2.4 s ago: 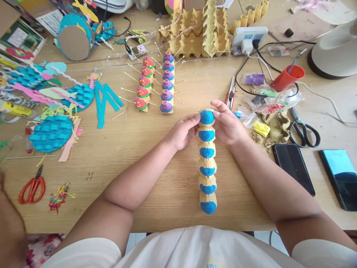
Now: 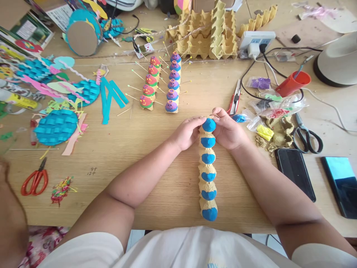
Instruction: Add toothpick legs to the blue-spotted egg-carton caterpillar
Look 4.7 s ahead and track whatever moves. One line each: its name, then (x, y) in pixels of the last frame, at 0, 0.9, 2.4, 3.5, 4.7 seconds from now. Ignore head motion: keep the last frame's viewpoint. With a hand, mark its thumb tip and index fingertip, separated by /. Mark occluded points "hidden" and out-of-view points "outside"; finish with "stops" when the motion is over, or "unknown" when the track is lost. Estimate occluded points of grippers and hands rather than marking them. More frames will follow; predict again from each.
blue-spotted egg-carton caterpillar: (209, 168) (207, 169) (210, 153) (208, 150) (208, 150)
left hand: (208, 115)/(205, 123) (211, 119)/(210, 122) (207, 116)/(200, 114) (201, 112)/(198, 107) (202, 116)/(200, 107)
right hand: (211, 118)/(215, 113) (210, 124)/(212, 113) (210, 111)/(210, 108) (218, 111)/(213, 109) (260, 116)/(257, 109)

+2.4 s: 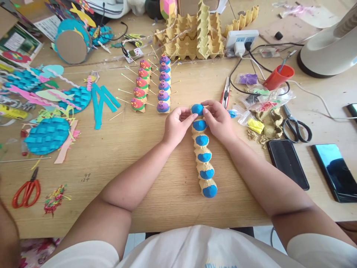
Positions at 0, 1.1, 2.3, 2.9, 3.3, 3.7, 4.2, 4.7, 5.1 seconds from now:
bag of blue clay: (233, 113) (233, 113) (233, 113) (251, 101) (277, 98) (241, 106) (237, 106) stops
clear bag of black clay: (249, 99) (249, 99) (249, 99) (249, 99) (249, 99) (249, 99) (249, 99) (257, 96) (258, 89)
left hand: (198, 113)/(191, 112) (191, 110)/(189, 106) (193, 114)/(191, 105) stops
right hand: (200, 107)/(200, 105) (209, 108)/(204, 107) (250, 110)/(247, 104) (253, 104)/(247, 99) (280, 101)/(270, 96) (245, 108)/(237, 108) (274, 93)/(267, 89) (257, 101)/(254, 94) (264, 94)/(260, 88)

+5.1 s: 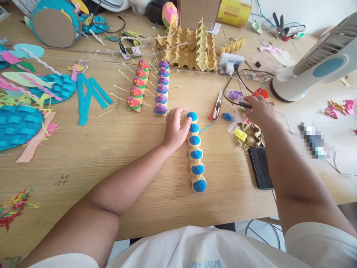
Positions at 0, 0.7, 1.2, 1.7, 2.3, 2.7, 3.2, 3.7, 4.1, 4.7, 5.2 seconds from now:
blue-spotted egg-carton caterpillar: (195, 150) (195, 150) (195, 150) (197, 140) stops
clear bag of black clay: (245, 105) (252, 94) (220, 116) (210, 111) (206, 112) (206, 114) (205, 118) (202, 121) stops
left hand: (189, 118)/(187, 110) (189, 118)/(187, 110) (191, 117)/(188, 114) (189, 115)/(188, 111) (189, 115)/(188, 111) (192, 118)/(191, 112) (194, 119)/(194, 116) (194, 120)/(194, 119) (195, 121)/(194, 120) (197, 123)/(195, 123) (200, 127)/(198, 126)
right hand: (247, 109)/(244, 103) (241, 104)/(259, 87) (213, 121)/(217, 117) (202, 116)/(206, 114) (200, 118)/(206, 116) unknown

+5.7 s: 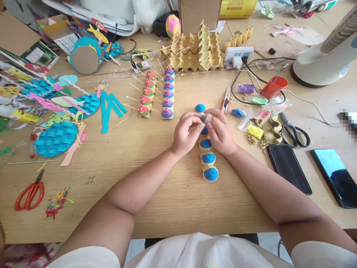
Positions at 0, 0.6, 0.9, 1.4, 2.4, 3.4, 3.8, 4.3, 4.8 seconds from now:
left hand: (203, 125)/(202, 125) (202, 122)/(200, 123) (201, 123)/(200, 125) (200, 123)/(197, 125) (202, 122)/(201, 115) (202, 123)/(202, 122) (204, 125)/(204, 115) (205, 125)/(203, 120) (205, 125)/(204, 123)
right hand: (208, 124)/(201, 126) (204, 125)/(201, 124) (203, 127)/(201, 128) (200, 129)/(202, 135) (212, 117)/(211, 118) (207, 122)/(206, 121) (211, 115)/(211, 115) (210, 116)/(210, 118) (205, 122)/(208, 114)

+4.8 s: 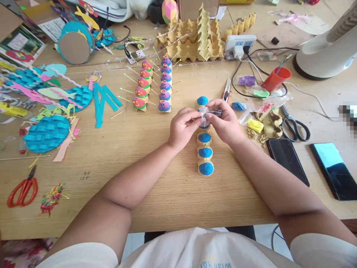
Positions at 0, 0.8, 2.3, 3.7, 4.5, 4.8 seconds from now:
left hand: (204, 118)/(203, 116) (205, 121)/(204, 113) (201, 118)/(192, 99) (198, 116)/(195, 106) (201, 119)/(191, 98) (200, 119)/(192, 98)
right hand: (204, 114)/(207, 106) (207, 111)/(205, 106) (205, 112)/(207, 98) (204, 114)/(199, 103) (203, 115)/(202, 110) (203, 114)/(204, 115)

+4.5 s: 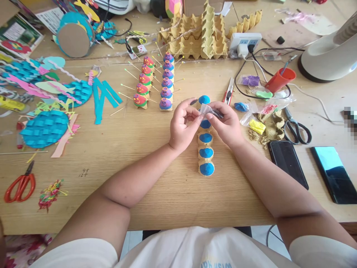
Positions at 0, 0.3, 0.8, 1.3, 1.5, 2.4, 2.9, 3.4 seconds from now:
clear bag of black clay: (209, 111) (210, 112) (220, 107) (227, 110) (228, 103) (226, 110) (225, 109) (228, 111)
small piece of black clay: (194, 102) (194, 101) (193, 101) (202, 111) (205, 115) (205, 115) (203, 117) (216, 108)
left hand: (203, 119)/(194, 96) (203, 118)/(195, 97) (198, 114)/(195, 99) (178, 103)/(203, 108) (179, 103)/(207, 115) (179, 101)/(210, 114) stops
right hand: (206, 115)/(205, 109) (205, 114)/(206, 114) (220, 102)/(217, 105) (218, 109)/(218, 99) (205, 119)/(208, 105) (206, 119)/(205, 111) (204, 120)/(203, 112) (216, 112)/(212, 106)

